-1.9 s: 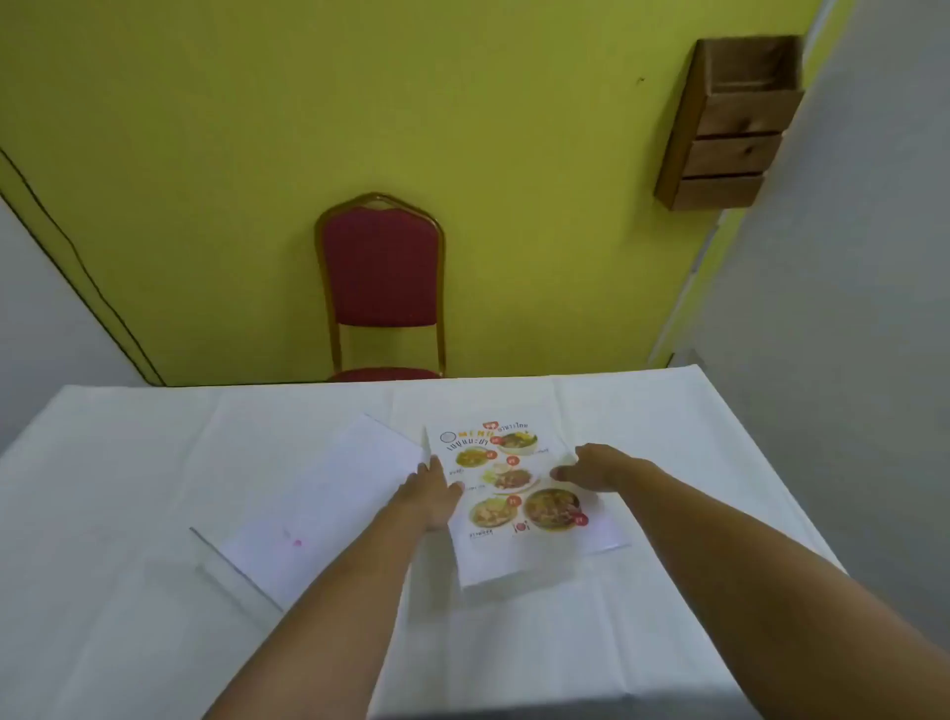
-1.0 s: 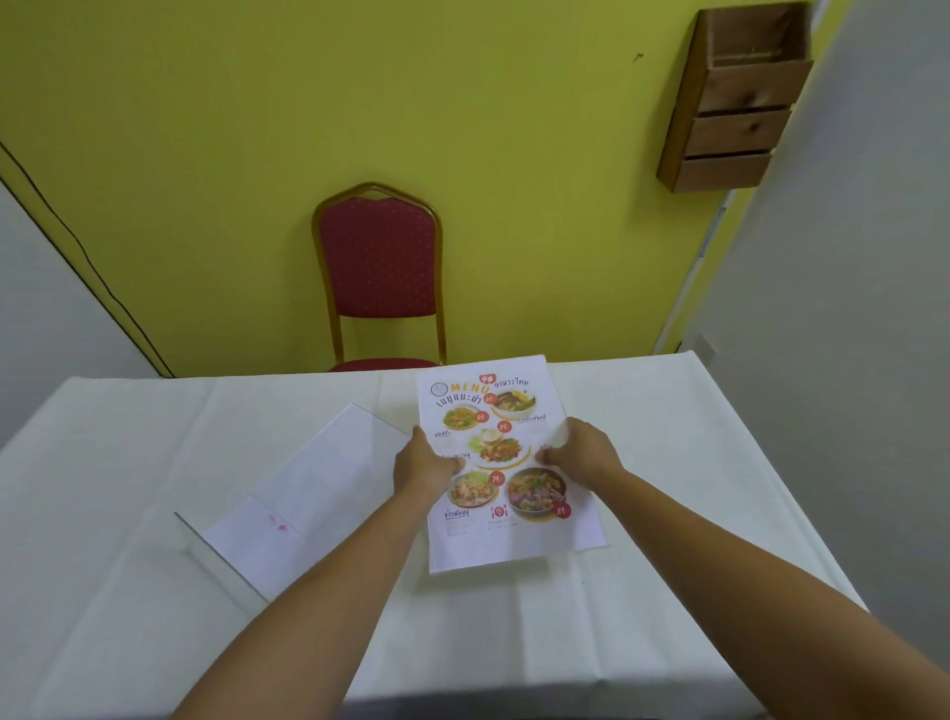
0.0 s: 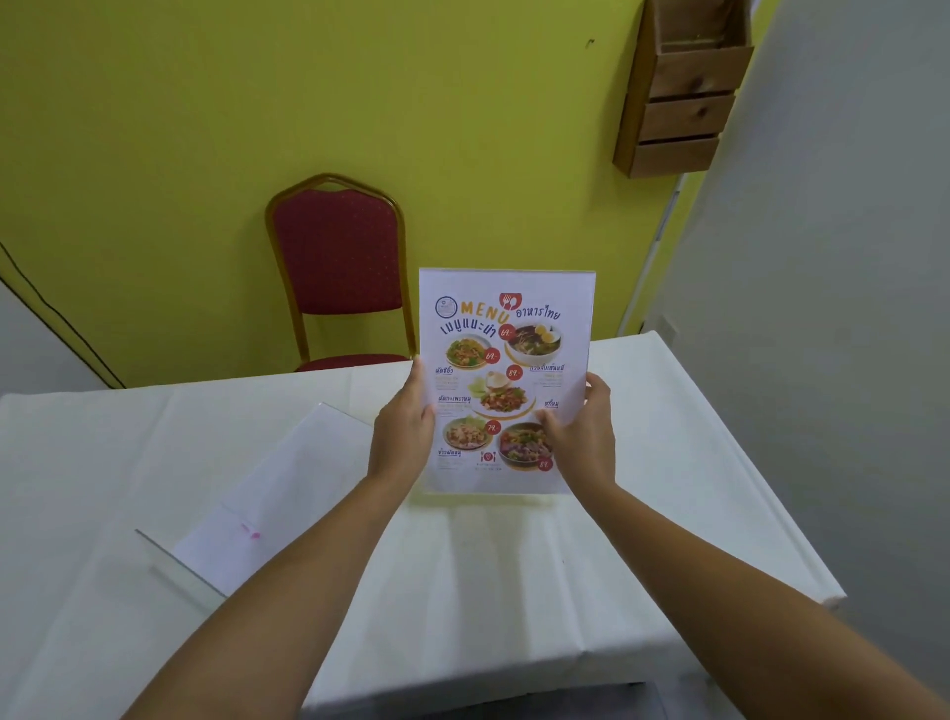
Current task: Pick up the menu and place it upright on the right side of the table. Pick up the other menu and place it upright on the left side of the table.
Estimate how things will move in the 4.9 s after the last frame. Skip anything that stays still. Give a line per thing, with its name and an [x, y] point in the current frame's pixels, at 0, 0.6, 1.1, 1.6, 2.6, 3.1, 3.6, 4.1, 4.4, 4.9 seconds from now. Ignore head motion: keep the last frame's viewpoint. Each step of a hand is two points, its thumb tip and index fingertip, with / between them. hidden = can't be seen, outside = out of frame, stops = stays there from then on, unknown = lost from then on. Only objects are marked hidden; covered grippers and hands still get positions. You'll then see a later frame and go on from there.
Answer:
Thai food menu stand: [503, 386] [498, 411] [501, 413] stops
Chinese food menu stand: [275, 502] [275, 502] [275, 502] [275, 502] [275, 502] [278, 520] [268, 522] [257, 514] [250, 503] [202, 487]
left hand: [429, 400]/[411, 353] [433, 437]/[398, 379] [434, 438]/[402, 381] [435, 442]/[404, 382] [319, 494]/[299, 450] [275, 501]/[253, 465] [267, 502]/[244, 466] [274, 502]/[242, 463] [259, 497]/[236, 469] [288, 521]/[273, 455]
right hand: [539, 409]/[581, 377] [536, 438]/[576, 410] [540, 442]/[581, 416] [547, 447]/[583, 417] [401, 513]/[419, 480] [341, 527]/[383, 507] [330, 503]/[380, 504] [358, 505]/[356, 496] [356, 485]/[359, 469] [312, 447]/[316, 434]

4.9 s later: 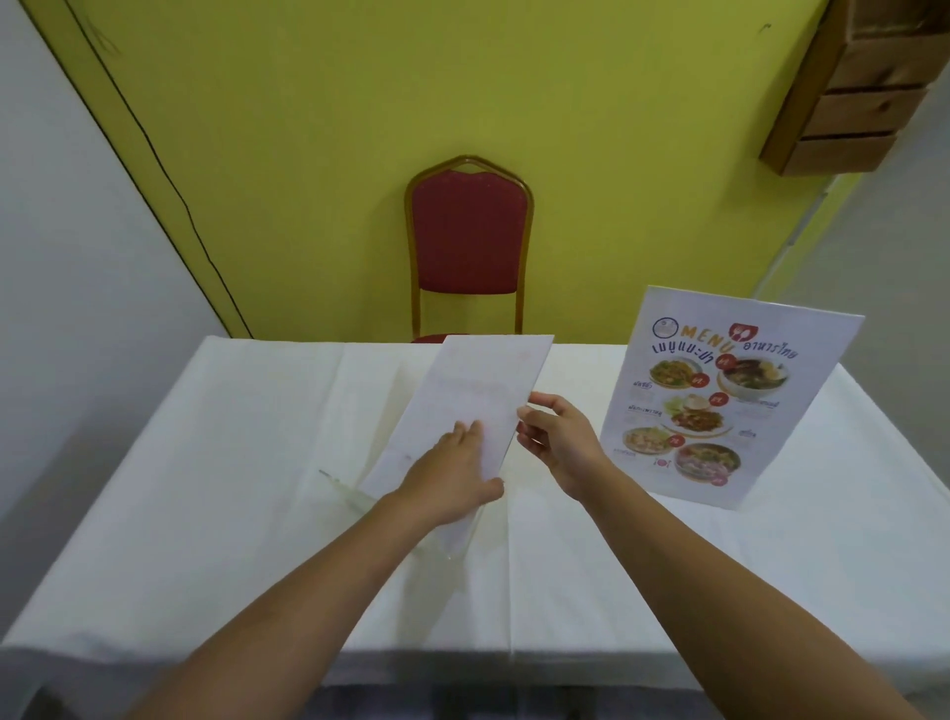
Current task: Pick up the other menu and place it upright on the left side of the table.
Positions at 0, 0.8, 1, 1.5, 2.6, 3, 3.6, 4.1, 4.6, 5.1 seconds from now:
Chinese food menu stand: [457, 435] [427, 385] [386, 382] [440, 337] [479, 405] [475, 404] [343, 346] [241, 312] [207, 309] [203, 313]
left hand: [504, 479]/[479, 416] [374, 426]/[385, 381] [309, 416]/[329, 386] [350, 385]/[358, 373] [426, 461]/[397, 424] [424, 462]/[403, 436] [303, 420]/[275, 398] [217, 383]/[188, 365] [193, 374]/[165, 364] [192, 385]/[164, 378]
right hand: [519, 414]/[520, 402] [440, 400]/[448, 407] [411, 414]/[411, 411] [481, 361]/[522, 335] [542, 448]/[549, 420] [550, 438]/[538, 413] [428, 375]/[419, 353] [330, 341]/[322, 332] [294, 333]/[288, 330] [291, 333]/[289, 333]

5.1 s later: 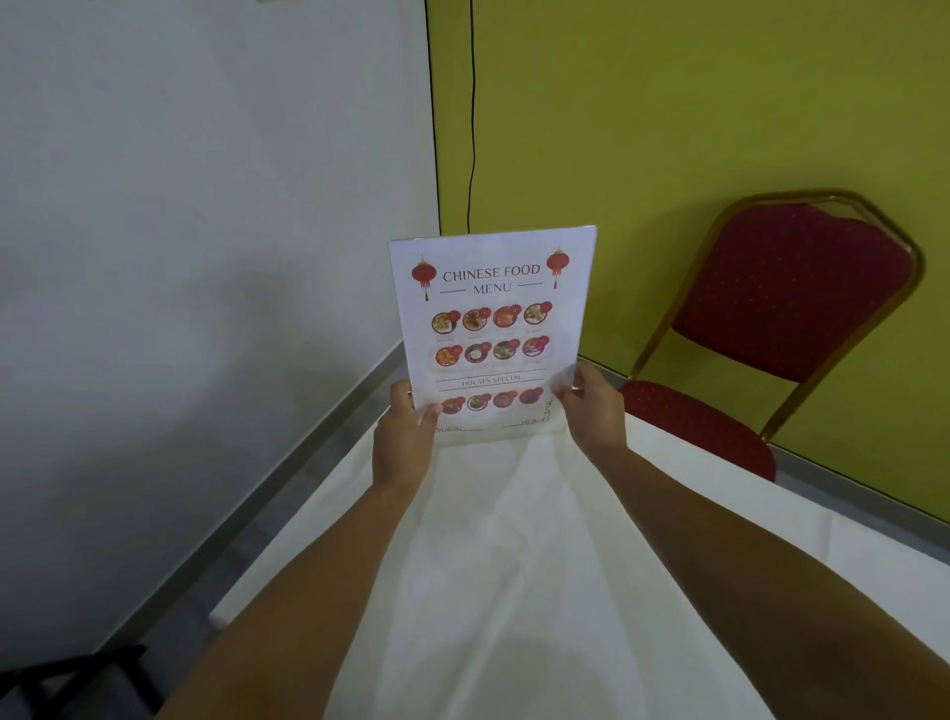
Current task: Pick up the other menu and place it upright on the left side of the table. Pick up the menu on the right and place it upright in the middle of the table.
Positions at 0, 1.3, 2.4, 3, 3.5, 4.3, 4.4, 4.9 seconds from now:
Chinese food menu stand: [491, 338] [483, 345] [498, 379] [498, 379] [498, 379] hidden hidden hidden
left hand: [444, 408]/[421, 386] [433, 435]/[413, 392] outside/[866, 719] outside outside outside outside outside
right hand: [563, 386]/[560, 382] [561, 392]/[564, 369] outside outside outside outside outside outside

